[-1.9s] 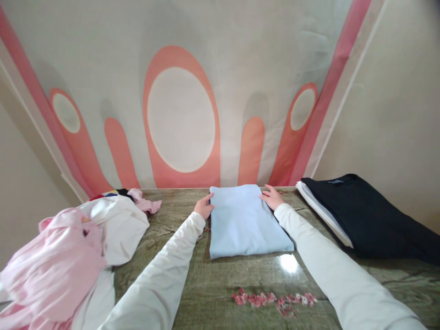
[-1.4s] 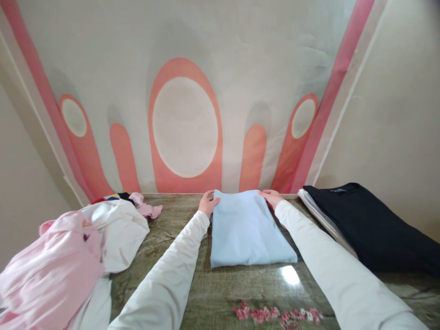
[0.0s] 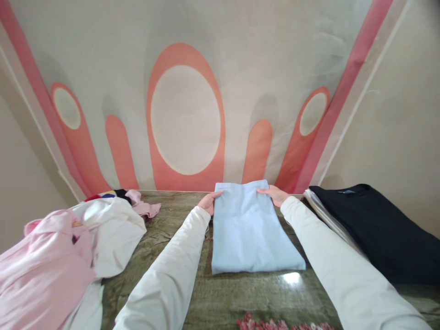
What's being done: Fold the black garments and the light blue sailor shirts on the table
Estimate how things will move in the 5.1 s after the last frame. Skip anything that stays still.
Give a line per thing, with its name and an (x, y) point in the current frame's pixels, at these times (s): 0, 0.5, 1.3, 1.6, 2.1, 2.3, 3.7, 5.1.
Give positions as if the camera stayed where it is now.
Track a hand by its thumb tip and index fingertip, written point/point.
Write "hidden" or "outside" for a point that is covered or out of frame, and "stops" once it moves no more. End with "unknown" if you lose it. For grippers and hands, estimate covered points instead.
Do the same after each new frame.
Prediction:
light blue sailor shirt: (249, 229) (249, 231) (249, 229) (249, 231) (246, 231) (246, 230) (251, 217) (322, 309)
left hand: (223, 190)/(228, 194) (226, 195)/(224, 191) (264, 276)/(265, 242) (259, 279)/(262, 247) (267, 299)/(275, 270) (256, 286)/(263, 256) (232, 235)/(229, 217) outside/(299, 238)
right hand: (256, 192)/(254, 191) (257, 194)/(257, 191) (271, 216)/(273, 207) (271, 216)/(274, 210) (270, 219)/(271, 210) (271, 218)/(272, 209) (264, 200)/(268, 194) outside

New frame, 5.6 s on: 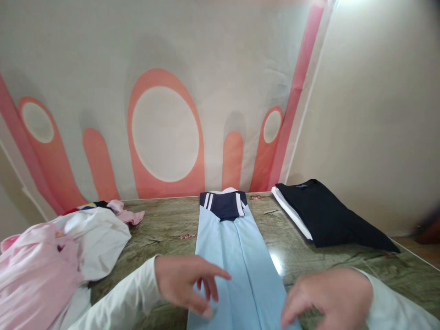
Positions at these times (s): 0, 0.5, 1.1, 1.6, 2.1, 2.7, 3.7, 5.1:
left hand: (215, 295)/(233, 264) (238, 217)/(238, 210) (188, 207)/(186, 204) (183, 213)/(179, 209) (184, 212)/(180, 209) (183, 212)/(178, 209) (219, 209)/(220, 201) (235, 230)/(235, 219)
right hand: (308, 326)/(277, 302) (243, 197)/(241, 194) (225, 215)/(222, 208) (215, 216)/(214, 215) (221, 200)/(219, 196) (212, 212)/(210, 206) (247, 197)/(243, 194) (243, 189)/(243, 190)

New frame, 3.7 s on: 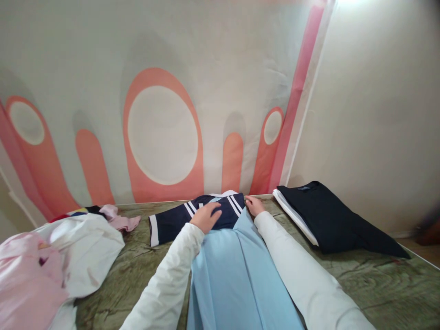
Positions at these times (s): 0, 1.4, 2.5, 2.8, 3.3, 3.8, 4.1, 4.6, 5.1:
left hand: (219, 214)/(220, 205) (237, 236)/(237, 224) (238, 237)/(238, 225) (227, 225)/(226, 219) (168, 229)/(158, 224) (166, 207)/(166, 207) (182, 190)/(183, 191) (240, 201)/(238, 197) (239, 203)/(237, 197)
right hand: (248, 201)/(244, 197) (244, 192)/(244, 192) (242, 204)/(242, 197) (239, 209)/(242, 202) (214, 221)/(211, 210) (205, 221)/(205, 211) (205, 220)/(205, 209) unknown

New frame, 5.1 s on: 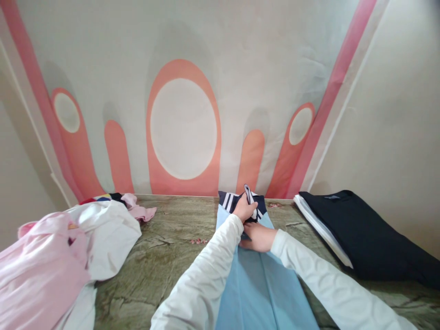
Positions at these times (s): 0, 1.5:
left hand: (257, 204)/(254, 197) (223, 202)/(224, 195)
right hand: (242, 246)/(238, 232) (266, 215)/(263, 212)

